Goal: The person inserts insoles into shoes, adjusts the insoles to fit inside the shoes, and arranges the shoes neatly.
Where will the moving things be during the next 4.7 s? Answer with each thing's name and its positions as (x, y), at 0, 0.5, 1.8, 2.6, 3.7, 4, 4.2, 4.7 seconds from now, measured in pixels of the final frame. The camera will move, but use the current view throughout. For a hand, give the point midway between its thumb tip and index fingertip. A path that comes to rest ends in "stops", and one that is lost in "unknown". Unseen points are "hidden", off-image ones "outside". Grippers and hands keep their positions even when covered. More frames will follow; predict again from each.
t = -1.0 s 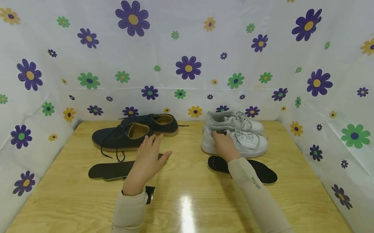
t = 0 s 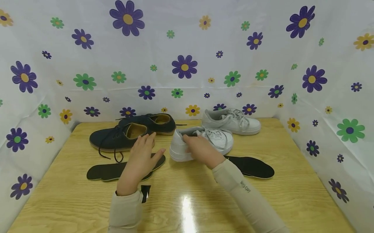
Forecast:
white sneaker: (205, 141) (185, 148) (199, 164) (211, 163) (215, 163) stops
black insole with white underside: (243, 166) (243, 166) (243, 166) (243, 166) (261, 168) (261, 168) (262, 167) (261, 152)
left hand: (156, 140) (156, 139) (186, 165) (199, 166) (203, 165) stops
right hand: (181, 146) (171, 158) (202, 161) (214, 161) (258, 170) (259, 171) (260, 170) (257, 153)

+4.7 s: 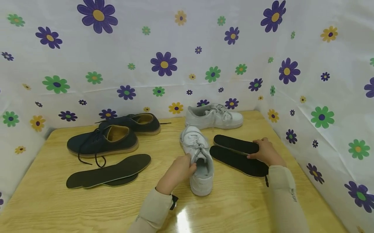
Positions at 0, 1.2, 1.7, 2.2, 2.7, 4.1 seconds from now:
white sneaker: (198, 160) (211, 163) (215, 167) stops
black insole with white underside: (240, 162) (261, 147) (242, 136) (201, 145) (183, 138) (263, 182)
left hand: (188, 162) (198, 166) (188, 142) (180, 143) (181, 142) (212, 154)
right hand: (241, 146) (265, 138) (250, 129) (207, 143) (184, 143) (241, 166)

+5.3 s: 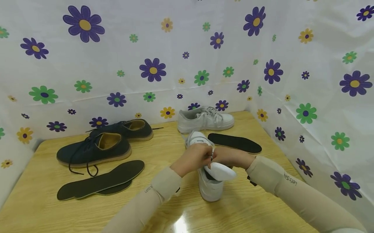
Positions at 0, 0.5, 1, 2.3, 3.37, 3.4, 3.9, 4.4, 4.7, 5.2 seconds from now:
white sneaker: (206, 170) (205, 169) (205, 168) (205, 168) (205, 167) (205, 167) (206, 166) (208, 163) (213, 161) (212, 157)
black insole with white underside: (218, 170) (218, 179) (217, 182) (208, 168) (207, 168) (207, 168) (209, 170) (214, 169) (220, 167) hidden
left hand: (203, 156) (202, 155) (202, 156) (202, 156) (202, 156) (202, 156) (203, 156) (198, 163) (204, 162) (181, 127)
right hand: (207, 162) (202, 167) (202, 172) (208, 170) (200, 176) (200, 177) (202, 188) (203, 186) (210, 183) (203, 173)

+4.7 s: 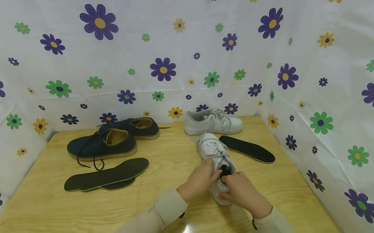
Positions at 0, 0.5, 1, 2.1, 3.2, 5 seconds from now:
white sneaker: (213, 122) (213, 122) (211, 122) (182, 135) (180, 151) (191, 163)
left hand: (209, 166) (188, 128) (185, 126) (171, 151) (177, 163) (200, 177)
right hand: (214, 188) (207, 176) (212, 180) stops

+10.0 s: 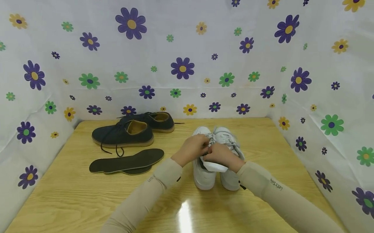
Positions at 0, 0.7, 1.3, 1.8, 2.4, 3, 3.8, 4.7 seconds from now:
white sneaker: (203, 160) (204, 158) (202, 158) (201, 159) (202, 159) (203, 159) (204, 158) (210, 153)
black insole with white underside: (213, 164) (208, 165) (203, 159) (201, 161) hidden hidden (206, 165) (213, 158)
left hand: (200, 146) (200, 145) (201, 145) (199, 147) (200, 145) (200, 145) (191, 154) (198, 148)
right hand: (202, 156) (204, 171) (199, 160) (194, 166) (197, 162) (201, 164) (235, 162) (237, 158)

